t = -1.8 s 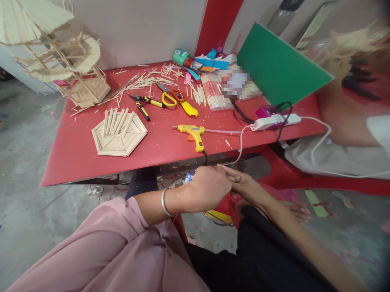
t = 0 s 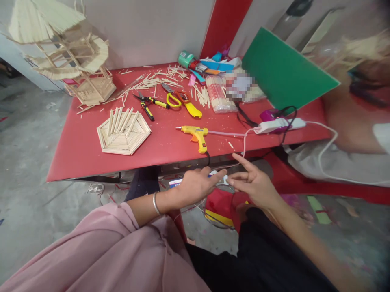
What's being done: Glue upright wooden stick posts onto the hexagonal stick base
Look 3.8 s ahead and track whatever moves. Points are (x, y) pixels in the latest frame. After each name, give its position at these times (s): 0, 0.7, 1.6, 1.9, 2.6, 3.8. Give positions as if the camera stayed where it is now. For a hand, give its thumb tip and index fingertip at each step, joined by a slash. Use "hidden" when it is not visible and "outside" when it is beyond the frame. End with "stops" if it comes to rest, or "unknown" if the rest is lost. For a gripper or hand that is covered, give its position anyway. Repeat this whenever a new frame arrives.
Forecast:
blue cardboard tube box: (190, 179) (159, 156) (156, 145) stops
small blue and white tube: (219, 178) (228, 168) (203, 171) (196, 178) (191, 184) (189, 179)
small white tube cap: hidden (209, 164) (204, 166) (202, 167) (216, 161) (208, 187)
left hand: (216, 185)/(224, 171) (190, 158)/(187, 154) (204, 174)/(209, 170) (198, 173)/(203, 185) (195, 173)/(200, 186) (193, 171)/(196, 181)
right hand: (226, 179)/(230, 155) (245, 168)/(248, 152) (207, 163)/(213, 143) (199, 161)/(202, 144) (215, 159)/(217, 136) (205, 182)/(197, 163)

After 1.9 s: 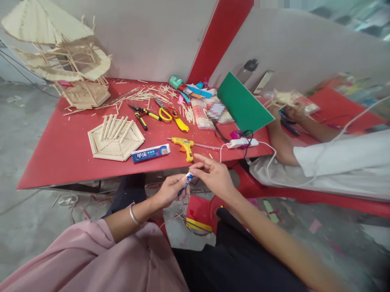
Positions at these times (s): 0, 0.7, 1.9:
small white tube cap: (191, 173) (202, 168) (197, 189)
right hand: (189, 168)/(191, 154) (202, 166)/(203, 148) (195, 185)/(187, 170)

